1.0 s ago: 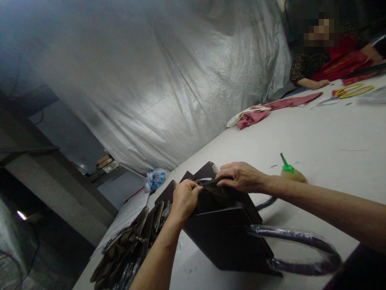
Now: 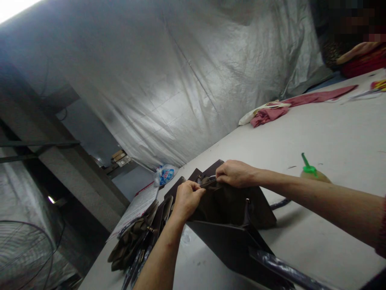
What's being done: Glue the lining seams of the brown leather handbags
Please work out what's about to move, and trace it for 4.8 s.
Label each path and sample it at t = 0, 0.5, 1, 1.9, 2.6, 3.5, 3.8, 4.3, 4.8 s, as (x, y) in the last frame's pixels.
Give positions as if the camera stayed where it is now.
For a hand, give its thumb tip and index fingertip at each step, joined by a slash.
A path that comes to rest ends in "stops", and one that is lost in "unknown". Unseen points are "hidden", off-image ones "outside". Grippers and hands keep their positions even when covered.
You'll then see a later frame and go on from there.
dark brown leather handbag: (232, 224) (235, 225) (240, 227) (243, 225) (246, 227) (246, 229) (246, 230) (246, 229) (243, 227)
left hand: (203, 190)/(202, 192) (200, 189)/(198, 194) (212, 201)/(203, 187) (202, 191)/(201, 197) (210, 205)/(198, 190) (203, 204)/(200, 199) (203, 203)/(201, 198) (204, 204)/(203, 198) (203, 198)/(200, 204)
right hand: (220, 179)/(219, 183) (218, 177)/(223, 184) (215, 187)/(215, 190) (218, 186)/(218, 190) (211, 190)/(207, 195) (205, 194)/(200, 197) (203, 193)/(204, 198) (205, 193)/(203, 195) (203, 182)/(197, 182)

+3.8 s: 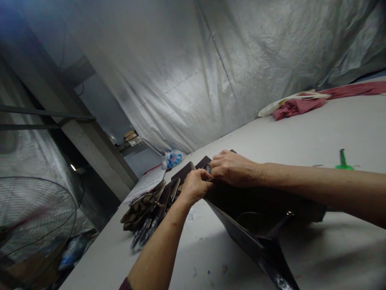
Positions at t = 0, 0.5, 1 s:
right hand: (215, 177)/(216, 181) (217, 177)/(215, 179) (216, 166)/(209, 166)

